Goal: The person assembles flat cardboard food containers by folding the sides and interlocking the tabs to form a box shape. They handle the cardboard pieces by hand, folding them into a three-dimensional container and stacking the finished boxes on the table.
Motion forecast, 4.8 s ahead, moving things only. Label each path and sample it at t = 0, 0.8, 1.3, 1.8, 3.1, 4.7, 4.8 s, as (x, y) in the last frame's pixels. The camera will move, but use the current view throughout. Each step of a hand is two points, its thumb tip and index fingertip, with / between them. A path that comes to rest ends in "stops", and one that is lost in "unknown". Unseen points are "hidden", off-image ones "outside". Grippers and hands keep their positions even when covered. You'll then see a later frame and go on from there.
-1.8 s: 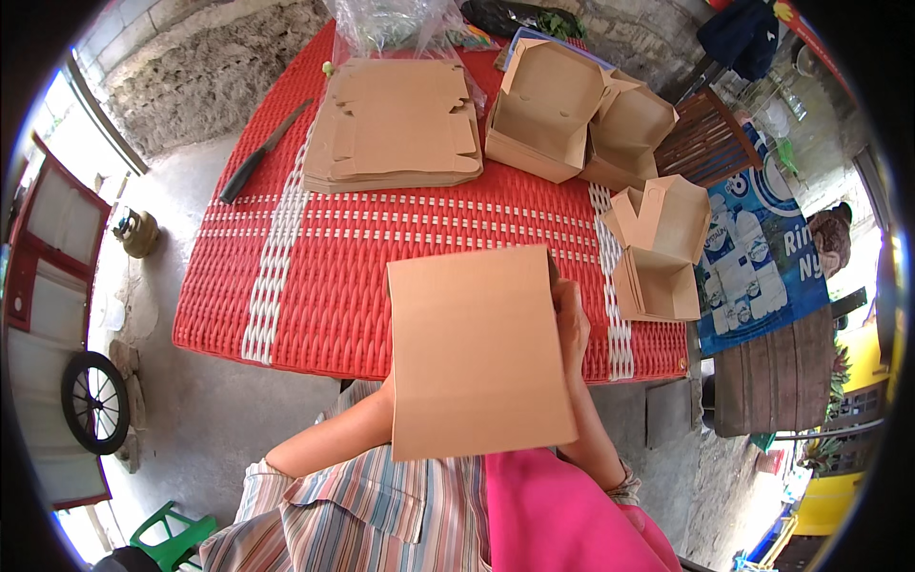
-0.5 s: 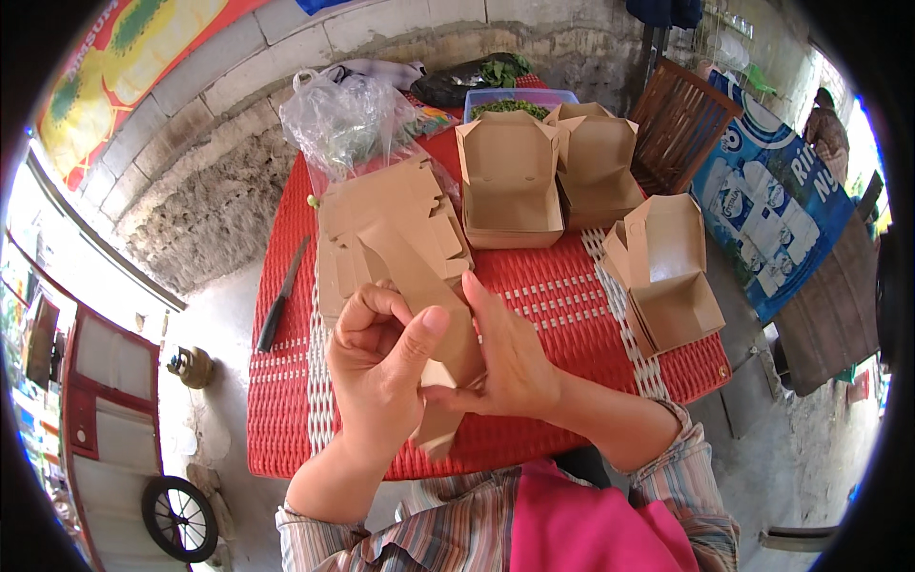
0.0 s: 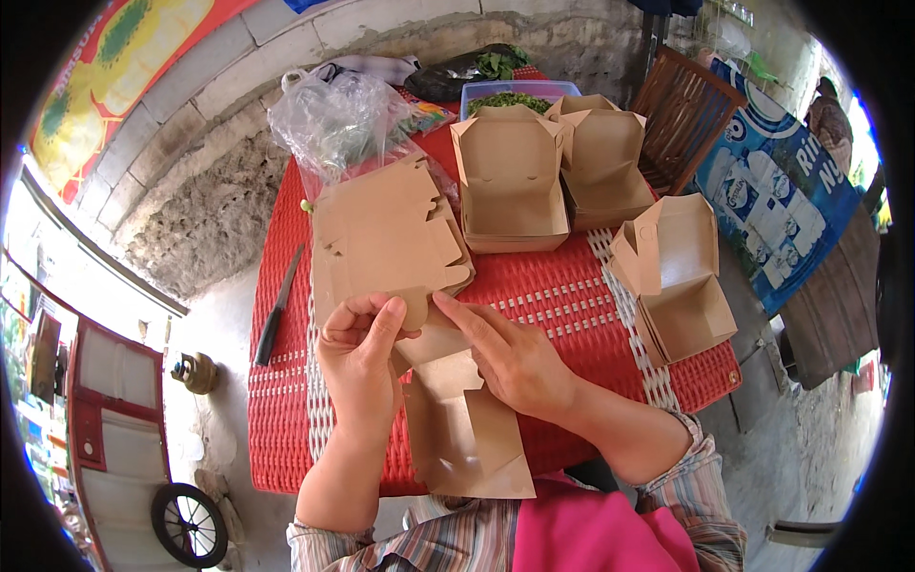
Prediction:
brown cardboard food box: (450, 389) (458, 393) (457, 394) (419, 363) (444, 342) (460, 327) (457, 327)
left hand: (394, 302)/(392, 300) (450, 320)/(449, 315) (458, 326)/(455, 323) (446, 351)/(437, 339) (445, 345)/(452, 322) (494, 365)/(503, 345) (494, 363)/(502, 344)
right hand: (474, 348)/(448, 296) (478, 312)/(480, 313) (474, 317)/(479, 315) (479, 351)/(483, 340) (481, 330)/(500, 320) (481, 274)/(495, 256) (480, 277)/(492, 257)

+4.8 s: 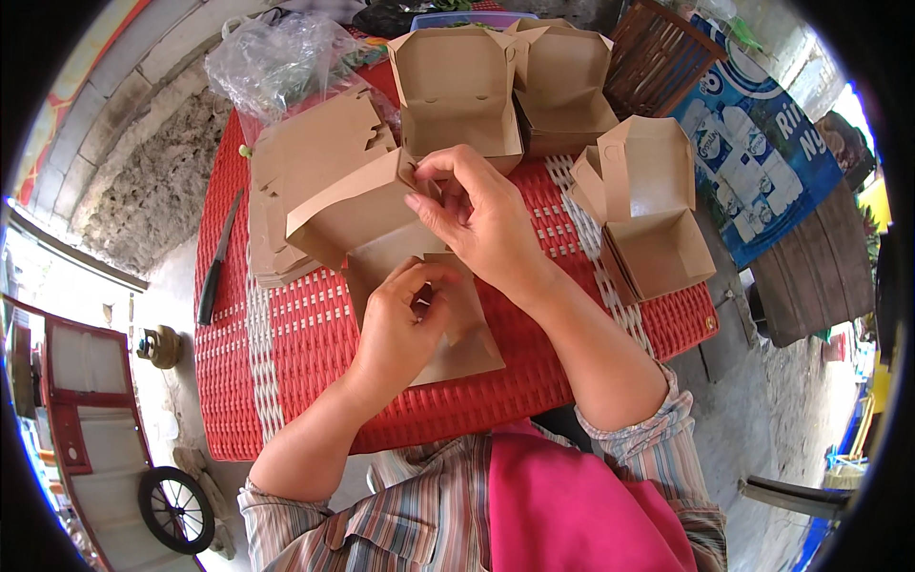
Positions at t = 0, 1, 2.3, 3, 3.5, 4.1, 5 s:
brown cardboard food box: (393, 257) (374, 247) (358, 269) (417, 214) (419, 210) (404, 234) (423, 220)
left hand: (441, 300)/(450, 277) (447, 286)/(454, 248) (437, 275)/(429, 274) (439, 282)/(437, 279) (432, 276)/(433, 271) (455, 293)/(447, 286) (437, 278)/(432, 278)
right hand: (418, 199)/(431, 176) (458, 310)/(465, 257) (470, 321)/(444, 265) (470, 328)/(482, 319) (477, 357)/(488, 333) (487, 307)/(513, 307) (457, 326)/(463, 308)

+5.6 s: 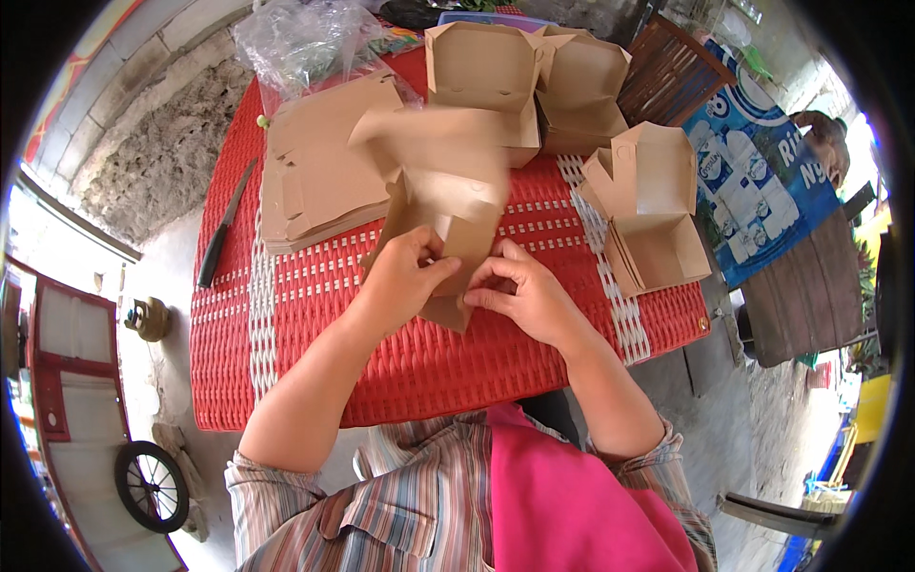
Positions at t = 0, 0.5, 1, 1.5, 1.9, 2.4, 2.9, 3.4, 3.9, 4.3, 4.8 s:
brown cardboard food box: (436, 207) (421, 191) (428, 202) (438, 211) (436, 226) (419, 213) (439, 181) (445, 188) (445, 192) (453, 179) (473, 171)
left hand: (453, 262)/(448, 261) (442, 230)/(436, 237) (480, 284)/(475, 253) (447, 283)/(422, 265) (424, 271)/(418, 257) (449, 261)/(446, 271) (457, 253)/(455, 260) (457, 255)/(457, 259) (467, 261)/(465, 267) (462, 253)/(461, 258) (465, 257)/(464, 243)
right hand: (466, 300)/(476, 294) (474, 316)/(479, 296) (514, 245)/(513, 249) (506, 247)/(503, 258) (515, 240)/(503, 254) (476, 281)/(472, 285) (481, 280)/(488, 285) (477, 294)/(494, 295) (474, 297)/(488, 298) (479, 280)/(487, 278) (477, 277)/(488, 270)

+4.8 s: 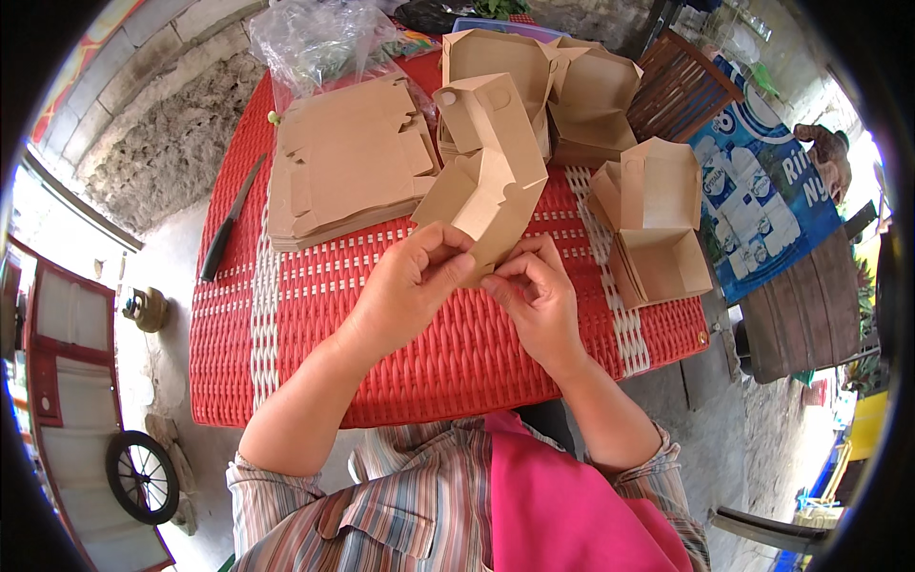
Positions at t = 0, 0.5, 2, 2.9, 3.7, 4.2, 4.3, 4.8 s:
brown cardboard food box: (483, 179) (480, 180) (501, 227) (478, 234) (480, 224) (452, 216) (450, 215) (427, 247)
left hand: (472, 264)/(471, 250) (470, 278)/(471, 236) (476, 288)/(464, 287) (477, 273)/(485, 254) (480, 292)/(477, 226) (469, 257)/(450, 191) (495, 281)/(491, 230) (511, 322)/(492, 238)
right hand: (482, 283)/(493, 278) (536, 257)/(534, 245) (529, 268)/(570, 244) (537, 283)/(518, 264) (542, 278)/(562, 204) (473, 327)/(533, 207) (469, 328)/(534, 205) (466, 295)/(511, 224)

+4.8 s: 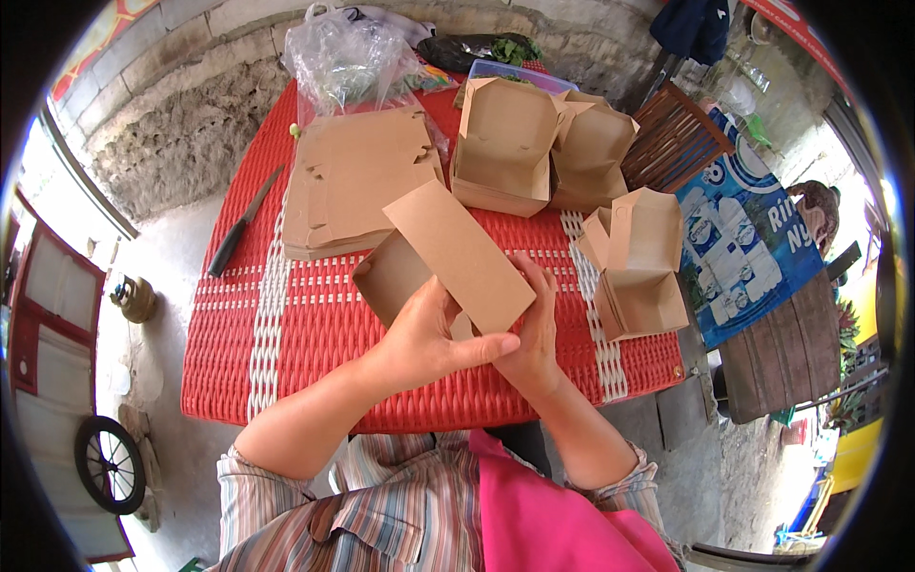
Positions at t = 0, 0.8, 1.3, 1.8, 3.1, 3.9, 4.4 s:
brown cardboard food box: (440, 269) (437, 291) (435, 309) (433, 304) (444, 295) (404, 229) (431, 236)
left hand: (511, 338)/(498, 266) (434, 219)/(425, 252) (423, 232)/(421, 258) (426, 236)/(422, 259) (464, 272)/(463, 267) (457, 297)/(486, 271) (459, 290)/(479, 270)
right hand: (467, 317)/(516, 255) (474, 287)/(482, 236) (476, 301)/(471, 254) (481, 301)/(482, 269) (492, 283)/(501, 269) (482, 290)/(508, 243) (538, 252)/(529, 238)

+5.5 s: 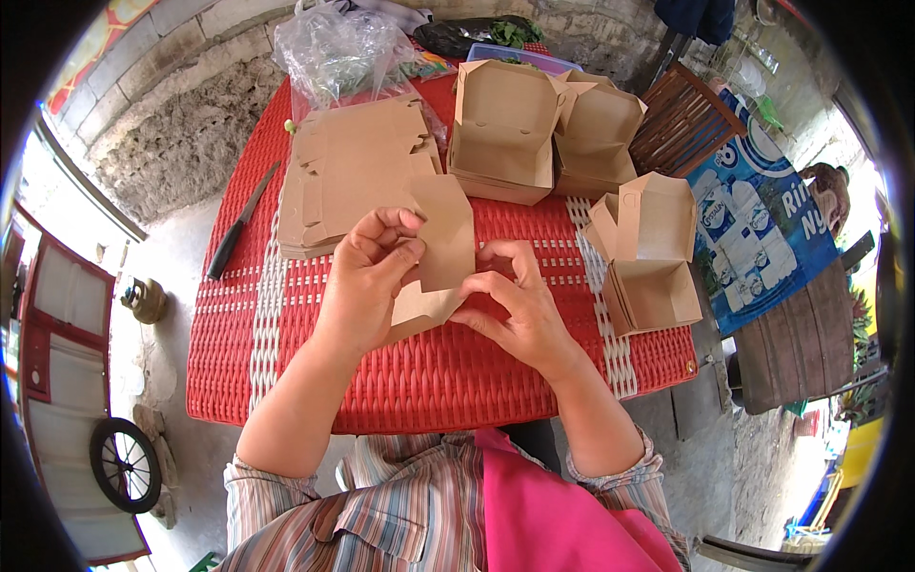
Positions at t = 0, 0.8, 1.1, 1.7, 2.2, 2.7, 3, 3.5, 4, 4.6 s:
brown cardboard food box: (429, 257) (435, 259) (433, 243) (428, 244) (422, 238) (443, 242) (431, 237) (423, 228) (429, 231) (430, 268)
left hand: (418, 238)/(414, 215) (435, 262)/(444, 245) (437, 259)/(443, 257) (429, 259)/(436, 256) (449, 304)/(444, 238) (456, 301)/(449, 244) (440, 279)/(439, 245) (440, 285)/(438, 249) (442, 282)/(448, 248) (456, 318)/(448, 288)
right hand: (457, 312)/(467, 289) (465, 299)/(480, 294) (464, 291)/(480, 287) (470, 285)/(481, 279) (485, 279)/(497, 259) (475, 296)/(485, 269) (460, 300)/(477, 265) (470, 290)/(482, 278) (470, 293)/(489, 274) (494, 291)/(487, 263)

